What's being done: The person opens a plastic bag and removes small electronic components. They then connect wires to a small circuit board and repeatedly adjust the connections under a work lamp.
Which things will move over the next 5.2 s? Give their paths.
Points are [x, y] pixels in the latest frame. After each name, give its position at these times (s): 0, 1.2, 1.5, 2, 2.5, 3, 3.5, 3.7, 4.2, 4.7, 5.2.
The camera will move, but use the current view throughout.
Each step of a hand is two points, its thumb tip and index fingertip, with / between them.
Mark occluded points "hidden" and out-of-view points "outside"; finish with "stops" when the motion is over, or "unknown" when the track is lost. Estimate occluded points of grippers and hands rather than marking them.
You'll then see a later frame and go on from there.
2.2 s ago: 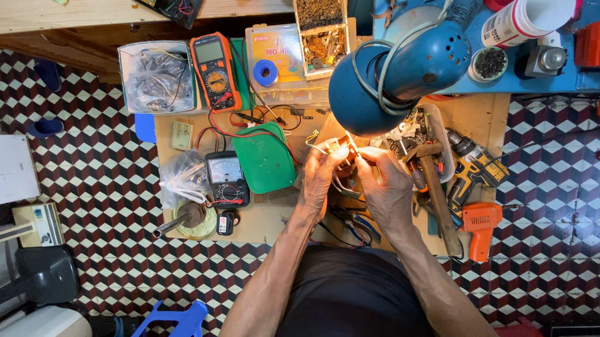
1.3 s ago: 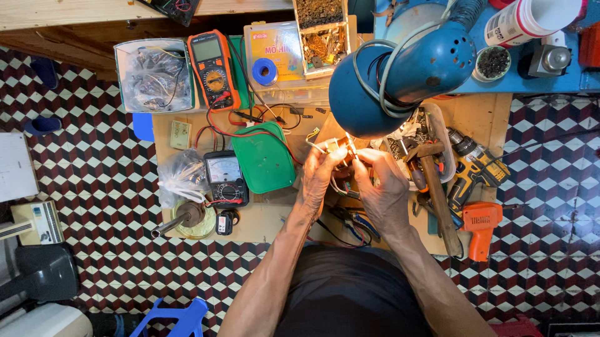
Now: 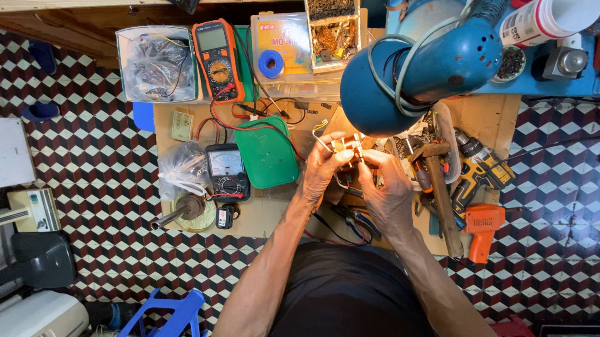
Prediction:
small copper-coil transformer with lead wires: [348, 151] [344, 149] [345, 150] [344, 152] [346, 152] [350, 152] [347, 152] [343, 151] [302, 148] [324, 162] [330, 156]
looped grey wire: hidden hidden hidden hidden hidden hidden hidden hidden [392, 161] [381, 161] [392, 207]
left hand: [347, 154]/[343, 135] [348, 158]/[334, 135] [346, 157]/[335, 138] [338, 152]/[338, 144] [330, 139]/[342, 137] [327, 140]/[358, 147] [313, 149]/[357, 158] [314, 144]/[357, 157] [301, 151]/[286, 135] [335, 179]/[305, 149] [325, 175]/[326, 158]
right hand: [362, 168]/[365, 157] [362, 165]/[366, 155] [362, 164]/[365, 155] [360, 165]/[363, 154] [368, 160]/[367, 152] [376, 161]/[376, 153] [385, 162]/[384, 150] [399, 163]/[396, 149] [418, 182]/[414, 182] [381, 188]/[383, 187] [375, 232]/[373, 229]

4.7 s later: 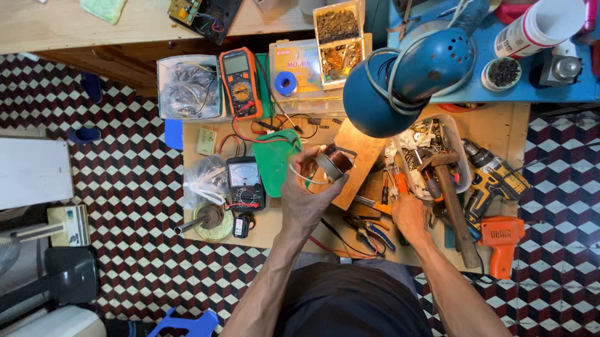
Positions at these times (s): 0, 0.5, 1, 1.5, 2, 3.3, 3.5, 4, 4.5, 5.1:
small copper-coil transformer with lead wires: [334, 162] [340, 158] [350, 157] [351, 151] [343, 152] [346, 152] [346, 152] stops
looped grey wire: [395, 174] [404, 215] [456, 201] [426, 169] [430, 156] [422, 168] [419, 168] [398, 173] [391, 177] [390, 182]
left hand: [344, 178]/[317, 151] [336, 177]/[335, 159] [336, 177]/[346, 164] [345, 166]/[346, 148] [345, 165]/[338, 133] [345, 142]/[351, 137] [341, 140]/[352, 136] [331, 137]/[347, 146] stops
right hand: [396, 200]/[398, 200] [388, 239]/[387, 238] [413, 184]/[414, 180] [379, 151]/[372, 147] [384, 145]/[380, 135] [379, 150]/[375, 151] [376, 150]/[376, 149] [360, 155]/[359, 147] [352, 160]/[353, 152] [352, 165]/[351, 158]

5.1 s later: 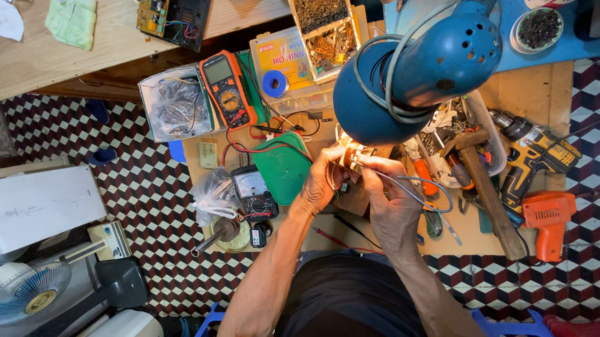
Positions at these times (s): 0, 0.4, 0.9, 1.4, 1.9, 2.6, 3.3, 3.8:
looped grey wire: [416, 190] [418, 191] [417, 191] [418, 191] [431, 183] [429, 182] [428, 180] [426, 178]
left hand: [338, 145]/[356, 150] [339, 149]/[356, 142] [338, 147]/[356, 143] [339, 148]/[356, 141] [348, 151]/[358, 131] [352, 152]/[359, 141] [353, 152]/[359, 141] [351, 152]/[357, 136]
right hand: [367, 175]/[366, 167] [368, 176]/[367, 167] [367, 176]/[366, 167] [369, 176]/[367, 166] [381, 168]/[382, 156] [380, 170]/[381, 158] [380, 170]/[380, 158] [377, 161]/[375, 151]

